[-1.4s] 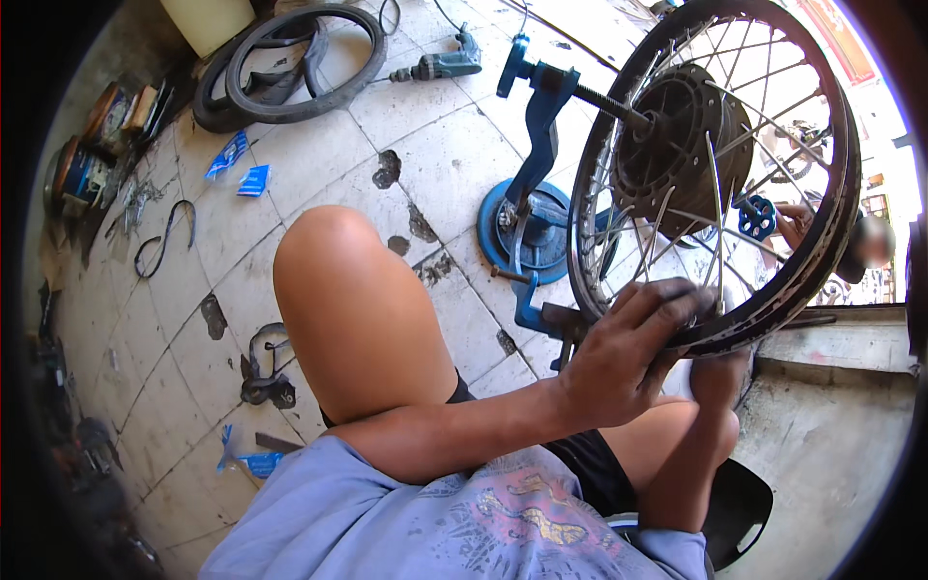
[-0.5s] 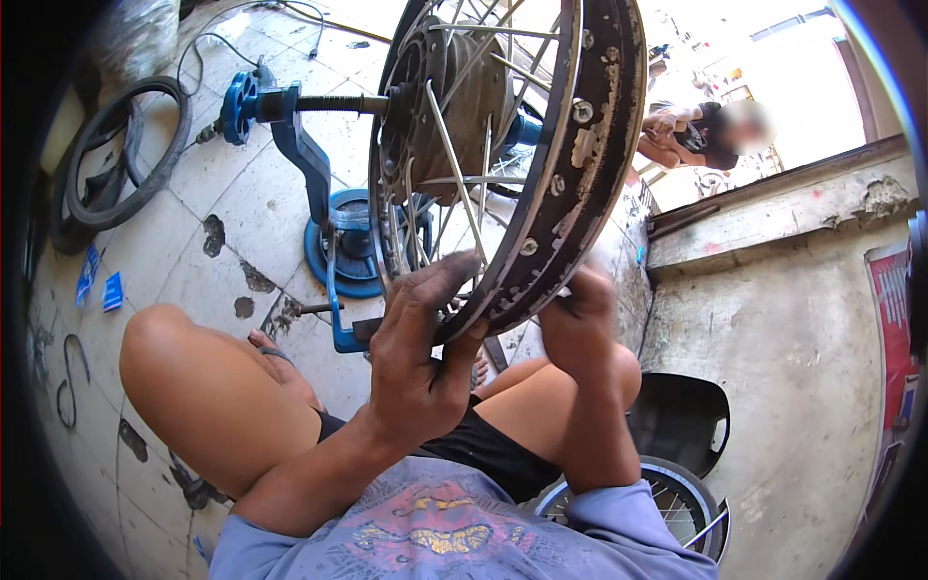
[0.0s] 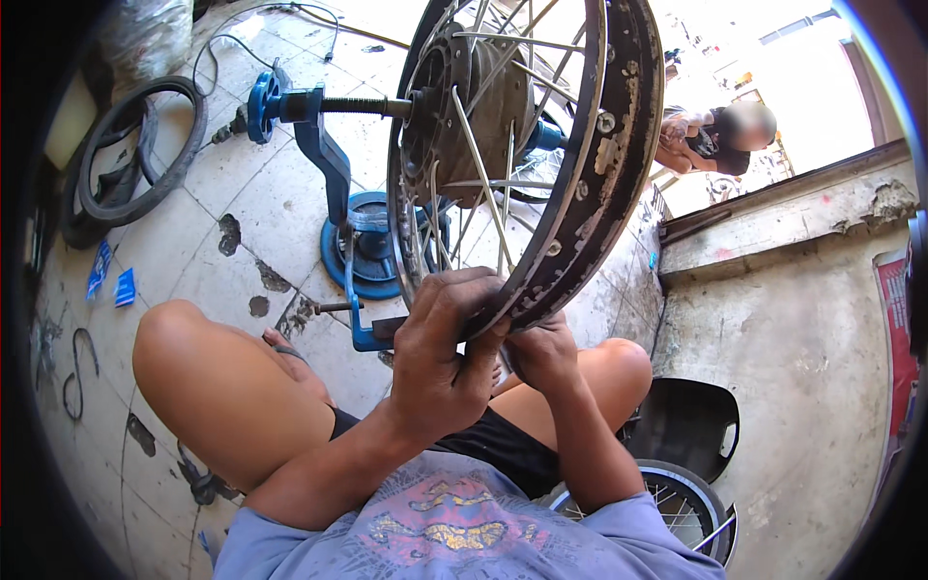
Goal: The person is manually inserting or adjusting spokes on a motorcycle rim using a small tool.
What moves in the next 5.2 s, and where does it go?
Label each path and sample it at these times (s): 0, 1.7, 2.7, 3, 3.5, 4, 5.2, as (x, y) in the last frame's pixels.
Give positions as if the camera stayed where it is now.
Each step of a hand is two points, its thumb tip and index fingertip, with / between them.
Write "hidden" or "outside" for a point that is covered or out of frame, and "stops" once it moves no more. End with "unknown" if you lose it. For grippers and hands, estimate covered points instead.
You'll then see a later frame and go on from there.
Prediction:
left hand: (497, 317)/(493, 291) (525, 323)/(514, 283) (482, 328)/(469, 281) (475, 330)/(459, 302) (497, 325)/(495, 282) (519, 341)/(477, 238) (492, 265)/(476, 198)
right hand: (522, 308)/(525, 285) (519, 307)/(515, 296) (486, 321)/(478, 302) (520, 309)/(511, 296) (538, 308)/(528, 298) (540, 289)/(532, 277) (498, 302)/(491, 292)

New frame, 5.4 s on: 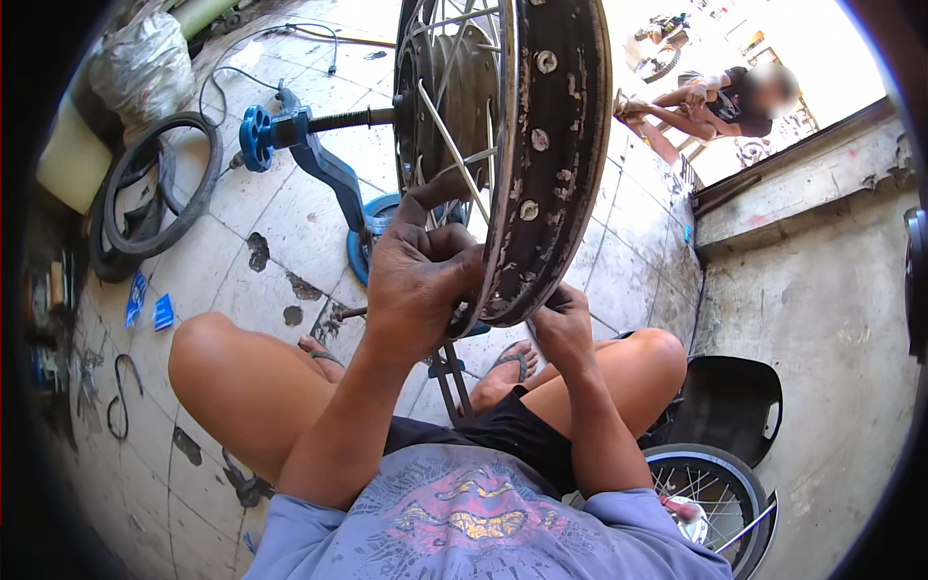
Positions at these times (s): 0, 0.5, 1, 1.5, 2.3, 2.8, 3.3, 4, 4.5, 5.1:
black spoked motorcycle wheel with large hub: (500, 138) (505, 137) (502, 133) (502, 131) (482, 115) (498, 114) (502, 117) (488, 121) (507, 118) (502, 122)
left hand: (490, 254)/(469, 182) (492, 250)/(473, 173) (495, 252)/(475, 181) (494, 252)/(481, 188) (494, 316)/(479, 281) (510, 302)/(487, 275) (514, 302)/(495, 270) (509, 302)/(486, 279) (518, 300)/(500, 271) (524, 301)/(503, 278)
right hand: (516, 292)/(511, 282) (511, 295)/(507, 285) (508, 296)/(504, 288) (514, 293)/(509, 284) (546, 289)/(546, 275) (546, 267)/(549, 253) (527, 297)/(527, 279) (558, 278)/(558, 263) (537, 275)/(531, 264) (551, 277)/(542, 262)

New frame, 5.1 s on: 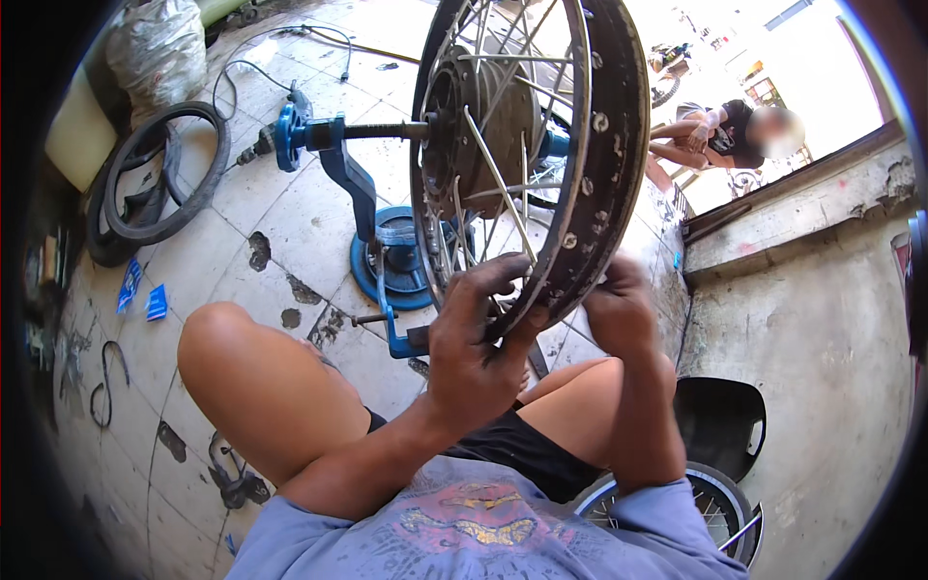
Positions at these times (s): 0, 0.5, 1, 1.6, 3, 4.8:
black spoked motorcycle wheel with large hub: (528, 148) (521, 146) (525, 149) (487, 141) (480, 132) (509, 136)
left hand: (537, 313)/(519, 291) (508, 331)/(492, 282) (519, 332)/(500, 290) (565, 313)/(557, 266) (531, 355)/(499, 248) (534, 316)/(521, 286)
right hand: (560, 292)/(553, 278) (556, 303)/(546, 290) (552, 305)/(538, 280) (606, 283)/(601, 261) (588, 282)/(587, 268) (581, 284)/(575, 275)

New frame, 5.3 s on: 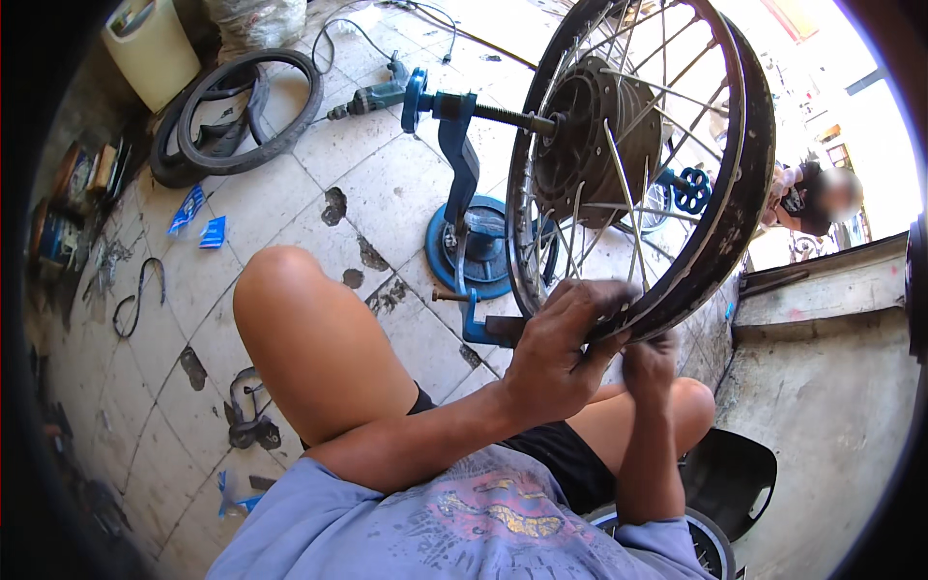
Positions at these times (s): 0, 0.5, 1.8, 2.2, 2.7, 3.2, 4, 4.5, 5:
black spoked motorcycle wheel with large hub: (638, 159) (625, 158) (643, 158) (636, 159) (645, 166) (630, 163) (627, 162) (619, 168) (630, 177)
left hand: (623, 326)/(625, 291) (611, 335)/(611, 293) (625, 334)/(617, 302) (629, 328)/(617, 298) (625, 330)/(608, 301) (622, 329)/(606, 300) (576, 331)/(569, 293) (587, 343)/(573, 305) (600, 335)/(566, 284)
right hand: (637, 321)/(637, 311) (658, 323)/(661, 306) (646, 318)/(647, 305) (634, 317)/(631, 308) (637, 318)/(636, 301) (640, 307)/(634, 298) (626, 318)/(615, 304) (623, 316)/(616, 302) (599, 329)/(594, 310)

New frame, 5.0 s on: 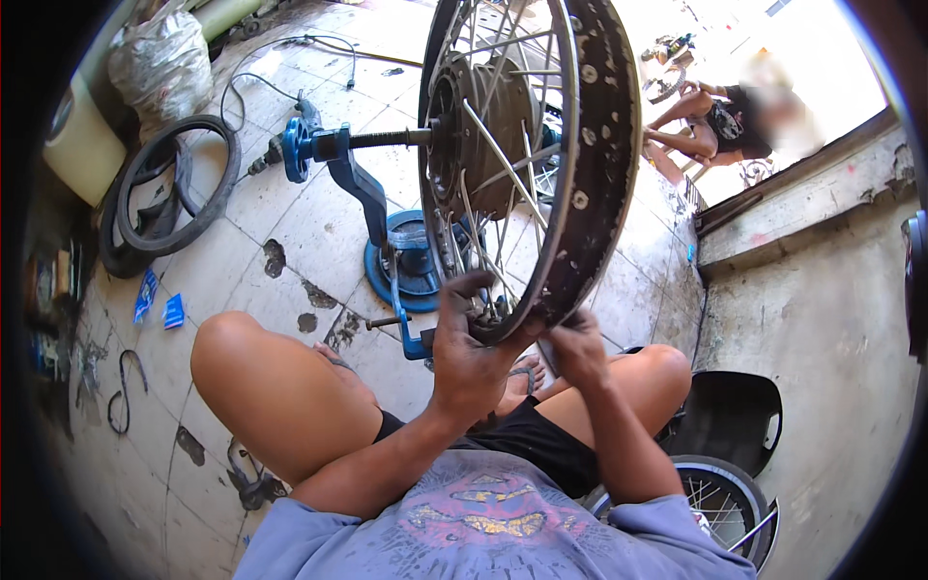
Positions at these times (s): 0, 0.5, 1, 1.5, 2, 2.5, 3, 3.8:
black spoked motorcycle wheel with large hub: (528, 159) (520, 147) (485, 142) (502, 143) (505, 151) (487, 151) (482, 155) (480, 160)
small metal spoke wrench: (548, 355) hidden hidden hidden (541, 275) (512, 304) (512, 309) (519, 307)
left hand: (533, 323)/(490, 281) (525, 316)/(515, 280) (481, 329)/(472, 283) (500, 324)/(493, 296) (501, 319)/(487, 259) (500, 290)/(488, 234) (486, 283)/(485, 245) (474, 284)/(475, 245)
right hand: (540, 316)/(531, 297) (535, 302)/(523, 291) (528, 303)/(532, 295) (524, 313)/(515, 296) (542, 294)/(531, 289) (519, 312)/(516, 304) (517, 317)/(512, 309) (523, 314)/(520, 304)

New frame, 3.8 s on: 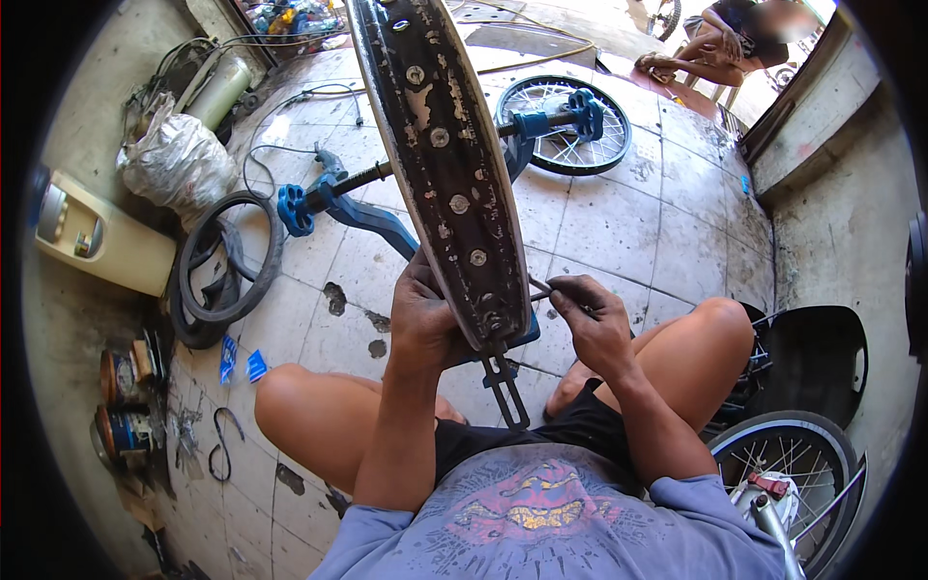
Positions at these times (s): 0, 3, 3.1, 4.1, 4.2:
black spoked motorcycle wheel with large hub: (442, 167) (456, 144) (469, 134) (468, 138) (444, 148)
left hand: (468, 286)/(471, 247) (511, 311)/(490, 286) (520, 306)/(498, 280) (521, 303)/(498, 288) (512, 310)/(486, 300)
right hand: (553, 299)/(548, 288) (543, 279)/(537, 264) (537, 298)/(532, 280) (534, 302)/(524, 286) (548, 284)/(530, 268)

